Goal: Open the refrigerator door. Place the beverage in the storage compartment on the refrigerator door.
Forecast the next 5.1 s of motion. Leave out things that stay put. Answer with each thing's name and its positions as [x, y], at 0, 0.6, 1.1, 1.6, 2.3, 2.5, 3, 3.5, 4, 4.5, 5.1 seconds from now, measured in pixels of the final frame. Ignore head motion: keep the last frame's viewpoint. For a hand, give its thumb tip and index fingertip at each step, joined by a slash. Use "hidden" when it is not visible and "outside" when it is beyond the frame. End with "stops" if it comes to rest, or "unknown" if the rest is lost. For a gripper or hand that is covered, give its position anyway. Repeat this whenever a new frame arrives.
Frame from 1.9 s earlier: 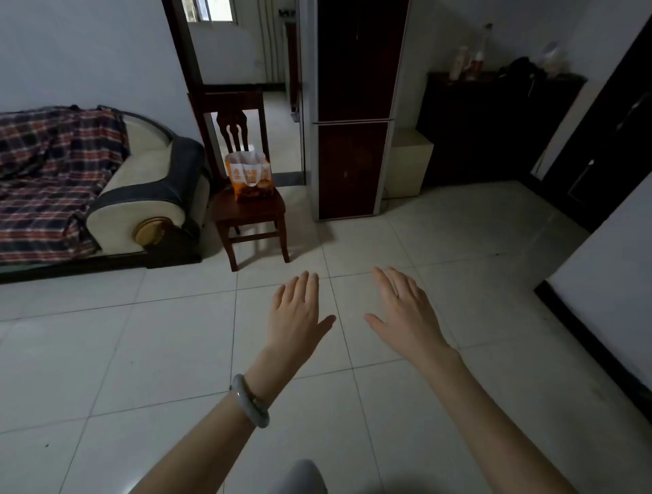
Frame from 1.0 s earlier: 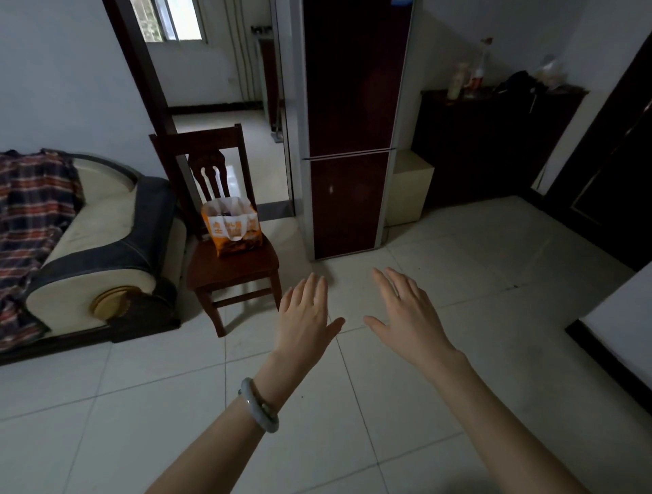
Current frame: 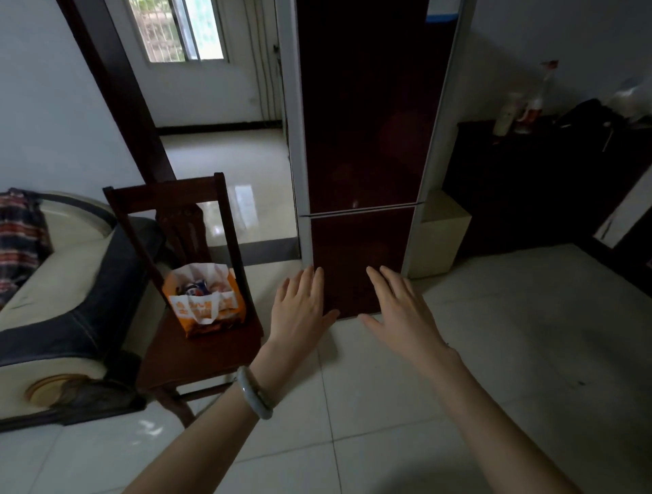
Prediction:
dark red upper refrigerator door: [369, 97] [369, 97] [369, 97] [369, 97] [369, 97] [389, 96] [384, 93] [388, 88] [419, 100] [469, 102] [508, 103]
left hand: [341, 305]/[319, 259] [330, 223]/[315, 193] [314, 185]/[303, 161] [306, 141]/[292, 115] [299, 105]/[281, 81] [298, 106]/[286, 93] [301, 111]/[290, 97] [322, 128]/[317, 105] [392, 156]/[394, 131] [460, 181]/[469, 152] [492, 167]/[503, 130]
right hand: [358, 312]/[370, 262] [347, 227]/[355, 194] [328, 184]/[334, 157] [313, 141]/[315, 113] [307, 96]/[297, 63] [310, 101]/[298, 67] [316, 110]/[304, 72] [338, 120]/[333, 83] [397, 141]/[414, 99] [483, 162]/[511, 126] [581, 164]/[601, 149]

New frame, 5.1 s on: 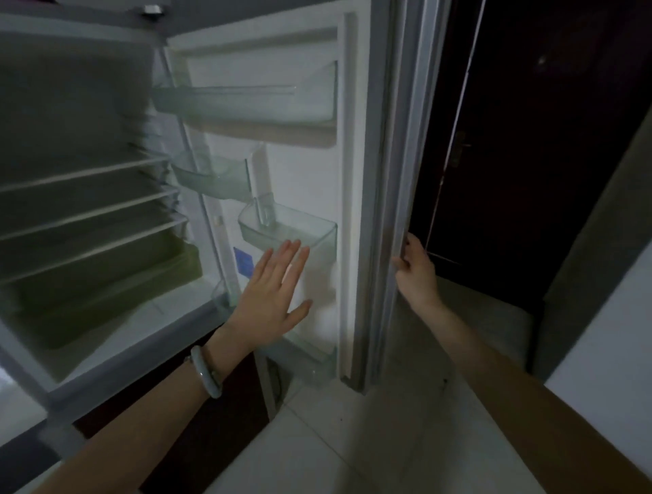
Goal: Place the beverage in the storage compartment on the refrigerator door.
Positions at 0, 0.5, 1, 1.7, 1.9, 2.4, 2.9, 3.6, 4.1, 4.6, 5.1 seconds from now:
dark red upper refrigerator door: [290, 188] [292, 166] [309, 156] [322, 158] [321, 156] [322, 154] [227, 273] stops
left hand: [311, 296]/[303, 248] [361, 259]/[359, 221] [382, 234]/[378, 205] [388, 222]/[381, 195] [386, 220]/[379, 193] [383, 213]/[381, 182] [343, 251]/[338, 225] outside outside outside outside
right hand: [394, 258]/[401, 235] [396, 246]/[405, 209] [397, 238]/[393, 202] [396, 225]/[392, 192] [394, 223]/[390, 190] [388, 220]/[388, 189] [354, 251]/[351, 217] [71, 465]/[25, 425] outside outside outside

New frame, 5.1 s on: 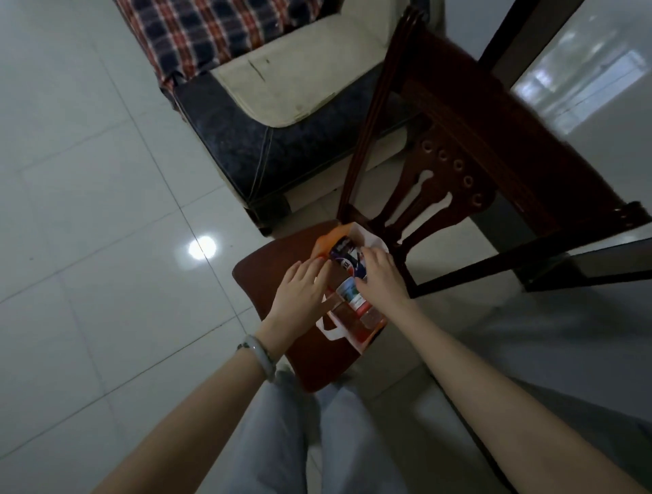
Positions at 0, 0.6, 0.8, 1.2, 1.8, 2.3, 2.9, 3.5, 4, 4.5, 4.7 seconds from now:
blue Pepsi can: [348, 257] [345, 256] [353, 260] [408, 260] [395, 254] [423, 250] [460, 423] outside hidden hidden hidden
red-capped water bottle with blue and red label: [356, 298] [356, 298] [356, 298] [356, 294] [347, 289] [357, 268] [361, 340] outside outside outside outside
left hand: [338, 295]/[330, 258] [338, 289]/[335, 263] [345, 281]/[342, 257] [367, 282]/[352, 289] [366, 272]/[349, 281] [382, 287]/[361, 248] [370, 410]/[381, 328] outside outside unknown
right hand: [357, 277]/[365, 247] [344, 273]/[358, 246] [348, 278]/[367, 246] [399, 284]/[425, 248] [390, 271]/[411, 235] [411, 277]/[440, 231] [410, 437]/[495, 412] outside unknown

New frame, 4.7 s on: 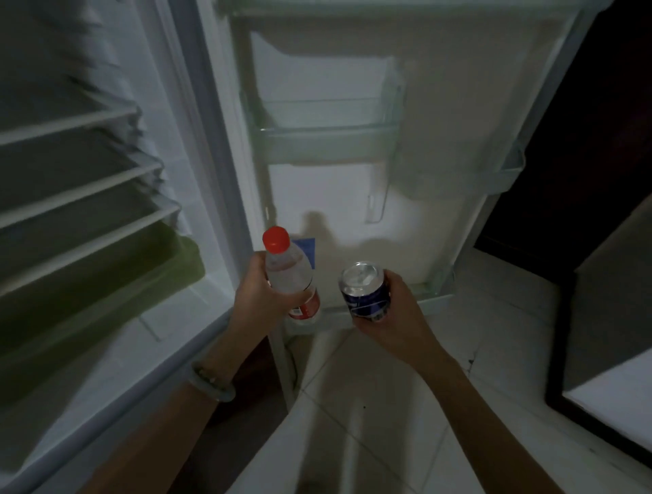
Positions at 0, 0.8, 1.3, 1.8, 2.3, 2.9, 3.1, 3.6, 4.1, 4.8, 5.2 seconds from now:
blue Pepsi can: [365, 292] [371, 267] [385, 250] [471, 127] [425, 143] [432, 141] [432, 141] hidden hidden hidden hidden
left hand: [312, 289]/[282, 259] [319, 280]/[293, 269] [331, 275]/[299, 239] [368, 259]/[339, 211] [372, 256]/[346, 202] [370, 253]/[333, 208] [331, 295]/[285, 256] outside unknown
right hand: [352, 320]/[370, 278] [366, 288]/[373, 254] [379, 275]/[385, 230] [454, 170]/[476, 108] [419, 165]/[411, 124] [407, 208]/[423, 138] [351, 281]/[344, 223] outside outside outside outside

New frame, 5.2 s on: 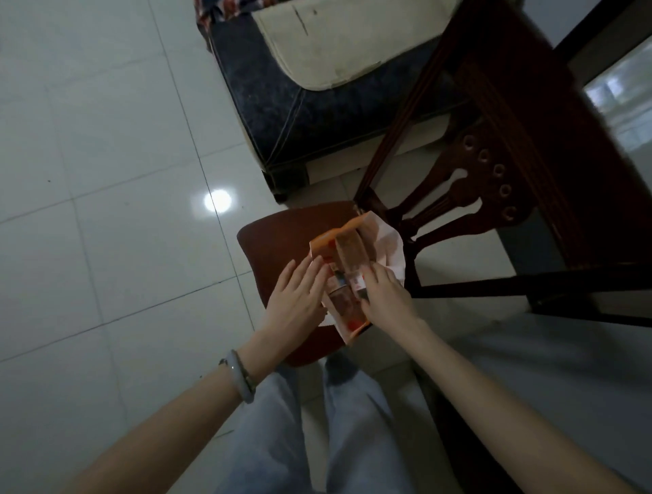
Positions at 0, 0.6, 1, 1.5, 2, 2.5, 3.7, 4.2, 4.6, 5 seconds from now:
white-capped clear water bottle: [356, 265] [357, 260] [355, 262] [344, 264] [311, 256] [279, 261] [287, 249] [298, 259] [311, 323] outside
red-capped water bottle with white and red label: [345, 304] [345, 304] [345, 304] [345, 304] [345, 304] [335, 287] [341, 274] [398, 273] [397, 425] outside
left hand: [321, 315]/[321, 267] [320, 293]/[324, 261] [321, 300]/[325, 263] [339, 301]/[352, 249] [309, 283]/[308, 236] [280, 285]/[268, 248] [287, 278]/[270, 237] [328, 293]/[302, 244] [322, 377]/[327, 301] outside
right hand: [362, 293]/[363, 266] [354, 281]/[372, 267] [347, 276]/[371, 262] [343, 290]/[365, 249] [358, 266]/[374, 226] [327, 288]/[336, 287] [330, 257]/[340, 248] [392, 252]/[407, 223] [417, 415]/[467, 391] outside

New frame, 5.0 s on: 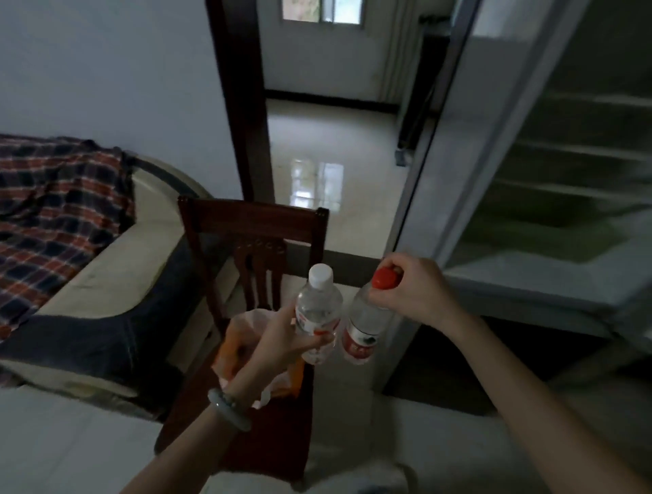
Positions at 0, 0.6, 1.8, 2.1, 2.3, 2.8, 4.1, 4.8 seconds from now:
white-capped clear water bottle: [318, 315] [614, 375] outside outside outside outside hidden hidden
red-capped water bottle with white and red label: [368, 318] outside outside outside outside outside hidden hidden
left hand: [332, 338]/[323, 302] [616, 413]/[621, 368] outside outside outside outside [414, 433]/[373, 395] [269, 375]/[235, 354]
right hand: [366, 294]/[376, 280] outside outside outside outside outside [432, 413]/[408, 361] [286, 350]/[269, 322]

